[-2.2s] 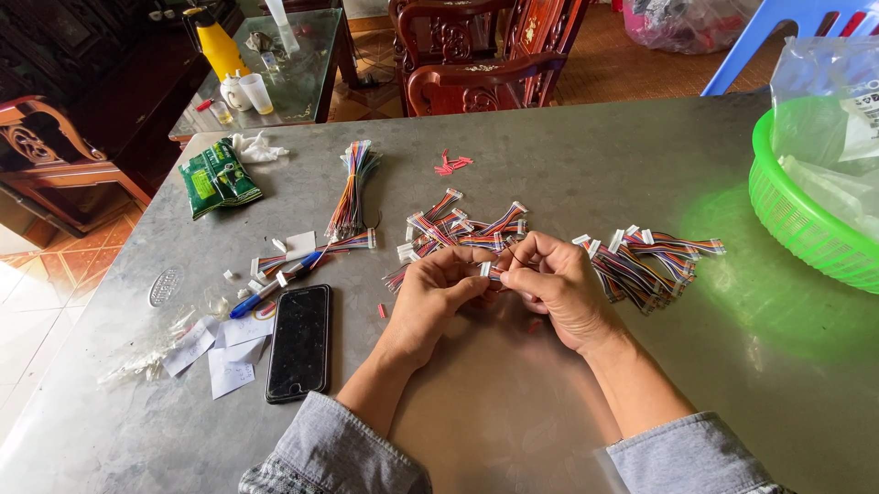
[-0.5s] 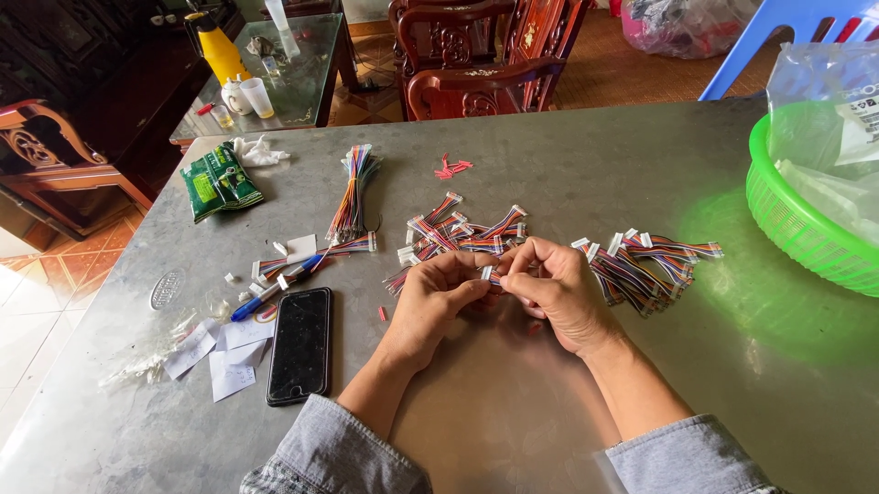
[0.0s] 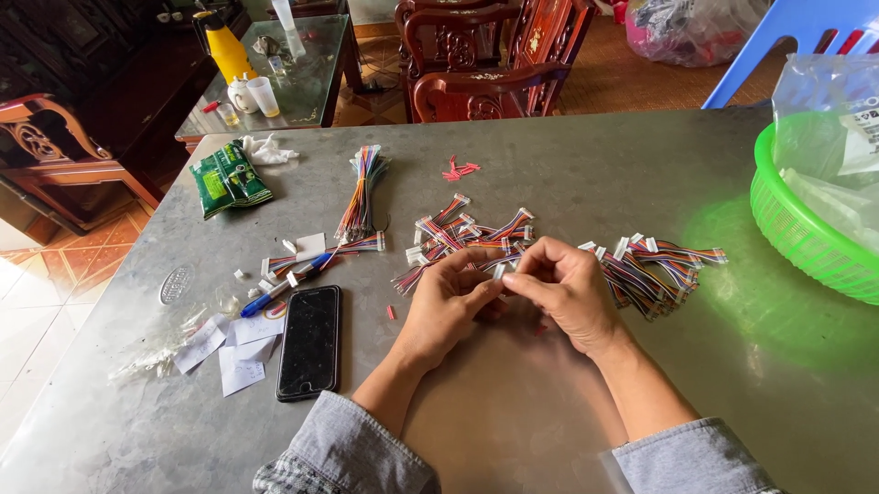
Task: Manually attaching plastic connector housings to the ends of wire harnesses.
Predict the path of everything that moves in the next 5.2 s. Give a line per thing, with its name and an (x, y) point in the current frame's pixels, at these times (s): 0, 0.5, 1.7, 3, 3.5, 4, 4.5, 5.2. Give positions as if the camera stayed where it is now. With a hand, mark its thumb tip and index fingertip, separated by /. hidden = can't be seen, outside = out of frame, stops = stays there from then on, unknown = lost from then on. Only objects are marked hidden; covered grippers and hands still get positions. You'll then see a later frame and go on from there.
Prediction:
multicolored wire harness: (507, 266) (603, 257) hidden hidden hidden hidden hidden hidden
multicolored wire harness: hidden hidden (504, 264) (519, 238) (529, 235) (547, 223) (542, 227) (516, 239)
left hand: (502, 287)/(505, 254) (463, 275)/(458, 234) (409, 257)/(430, 241) (515, 304)/(505, 263) (472, 277)/(462, 264) (445, 281)/(459, 278) (466, 284)/(475, 271) (500, 274)/(498, 266)
right hand: (504, 280)/(516, 277) (598, 239)/(612, 245) (531, 266)/(521, 257) (535, 254)/(535, 239) (531, 262)/(524, 257) (534, 249)/(531, 253) (526, 253)/(528, 258) (501, 258)/(502, 265)

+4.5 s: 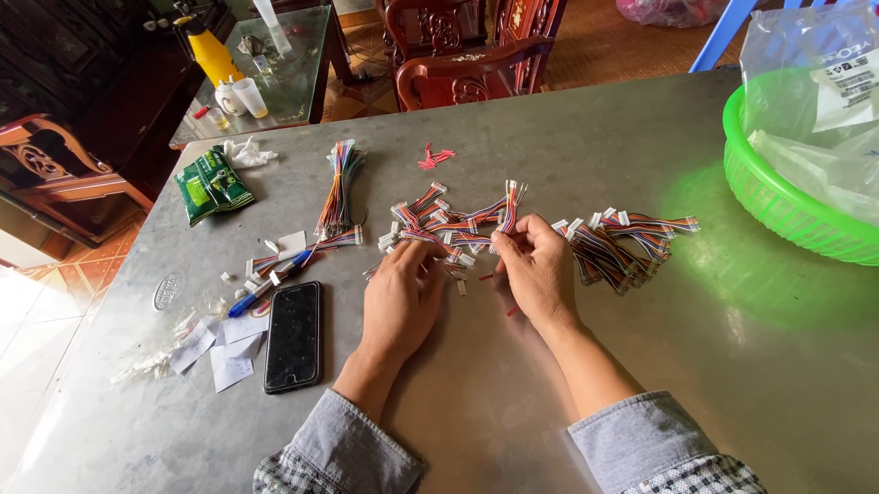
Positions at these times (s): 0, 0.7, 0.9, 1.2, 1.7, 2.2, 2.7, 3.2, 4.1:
multicolored wire harness: (511, 210) (483, 223) (478, 228) (477, 245) (482, 251) (471, 241) (487, 244) (512, 234) (486, 238)
white plastic connector housing: hidden hidden hidden (505, 295) (505, 295) (505, 295) (505, 295) (503, 305) (456, 247)
left hand: (439, 271)/(446, 257) (467, 259)/(467, 251) (465, 261)/(468, 260) (454, 276)/(461, 274) (474, 285)/(476, 289) (466, 278)/(467, 282) (471, 283)/(473, 267) (500, 309)/(508, 300) (459, 256)/(457, 243)
right hand: (497, 236)/(500, 241) (471, 243)/(473, 250) (464, 249)/(468, 254) (467, 246)/(470, 250) (473, 242)/(481, 251) (485, 228)/(493, 246) (481, 227)/(483, 229) (503, 221)/(507, 223) (473, 250)/(480, 247)

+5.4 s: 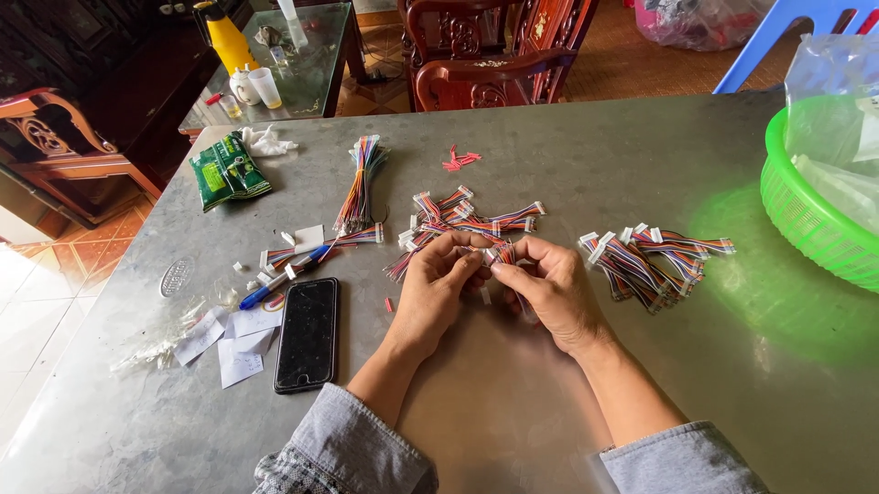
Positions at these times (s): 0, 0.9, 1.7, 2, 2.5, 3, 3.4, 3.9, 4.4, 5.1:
left hand: (483, 253)/(491, 243) (489, 266)/(496, 241) (497, 256)/(499, 252) (496, 257)/(498, 254) (490, 269)/(496, 243) (493, 268)/(498, 248) (496, 258)/(498, 255) (492, 274)/(496, 247) (491, 274)/(496, 246) (496, 258)/(498, 254)
right hand: (491, 270)/(494, 270) (503, 268)/(508, 263) (498, 278)/(500, 270) (501, 266)/(510, 262) (506, 274)/(514, 270) (500, 273)/(509, 268) (496, 274)/(504, 266) (505, 272)/(516, 269) (505, 276)/(513, 273) (497, 272)/(506, 269)

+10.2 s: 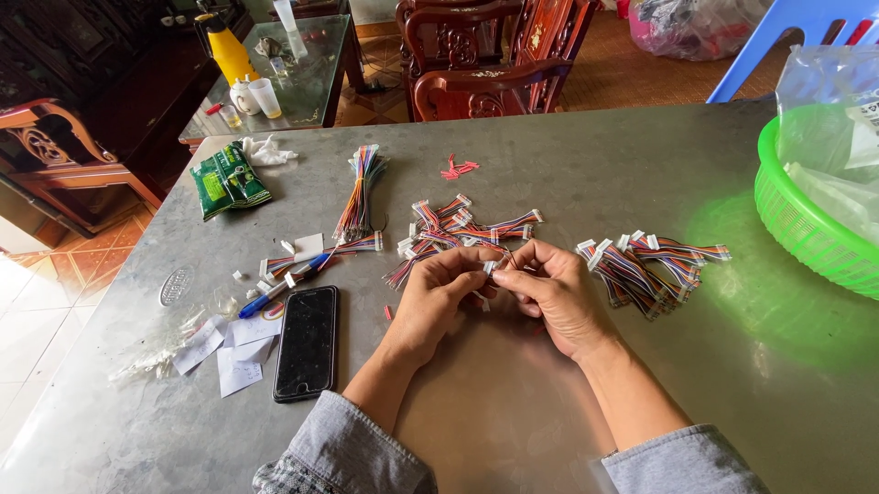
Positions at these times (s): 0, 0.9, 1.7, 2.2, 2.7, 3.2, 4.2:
multicolored wire harness: (504, 261) (506, 263) (507, 263) (506, 266) (502, 266) (587, 256) hidden
white plastic connector housing: (489, 268) (491, 269) (491, 268) (492, 270) (491, 269) (566, 250) hidden
left hand: (486, 274)/(498, 254) (490, 273)/(498, 257) (489, 275)/(499, 256) (488, 277)/(498, 258) (489, 276)/(498, 257) (462, 251)/(471, 240) (470, 286)/(473, 248)
right hand: (495, 277)/(509, 277) (505, 281)/(516, 281) (502, 274)/(512, 270) (501, 277)/(509, 280) (504, 279)/(512, 280) (569, 261)/(578, 259) (525, 240)/(518, 236)

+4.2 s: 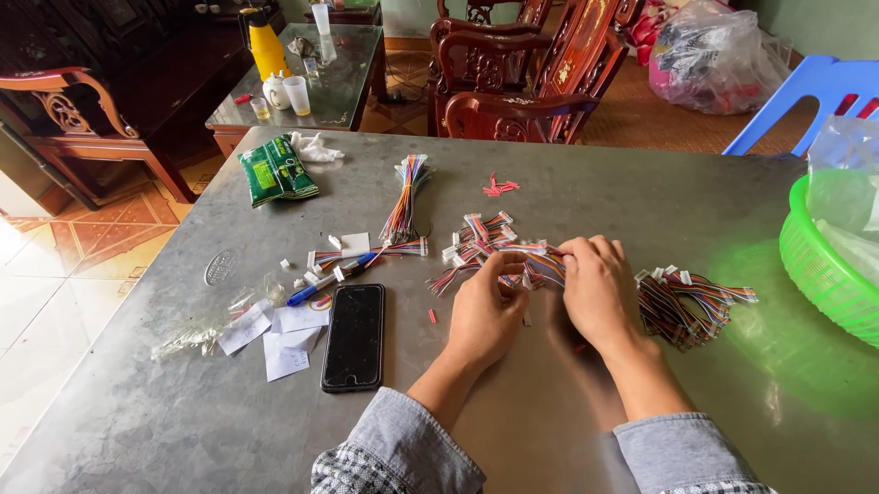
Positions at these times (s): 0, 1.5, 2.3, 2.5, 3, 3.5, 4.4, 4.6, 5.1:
multicolored wire harness: hidden (530, 272) (561, 252) (587, 264) (574, 268) (565, 275) (563, 286) (563, 286) (555, 267)
left hand: (522, 298)/(527, 263) (507, 294)/(511, 262) (517, 295)/(517, 264) (528, 285)/(527, 268) (548, 306)/(547, 289) (536, 297)/(541, 300) (557, 308)/(548, 325) (556, 310)/(548, 325) (550, 299)/(547, 302)
right hand: (569, 261)/(562, 257) (525, 290)/(541, 295) (561, 277)/(567, 273) (567, 286)/(568, 287) (550, 273)/(555, 287) (544, 281)/(544, 283) (568, 267)/(571, 280) (572, 264)/(572, 278) (548, 277)/(552, 282)

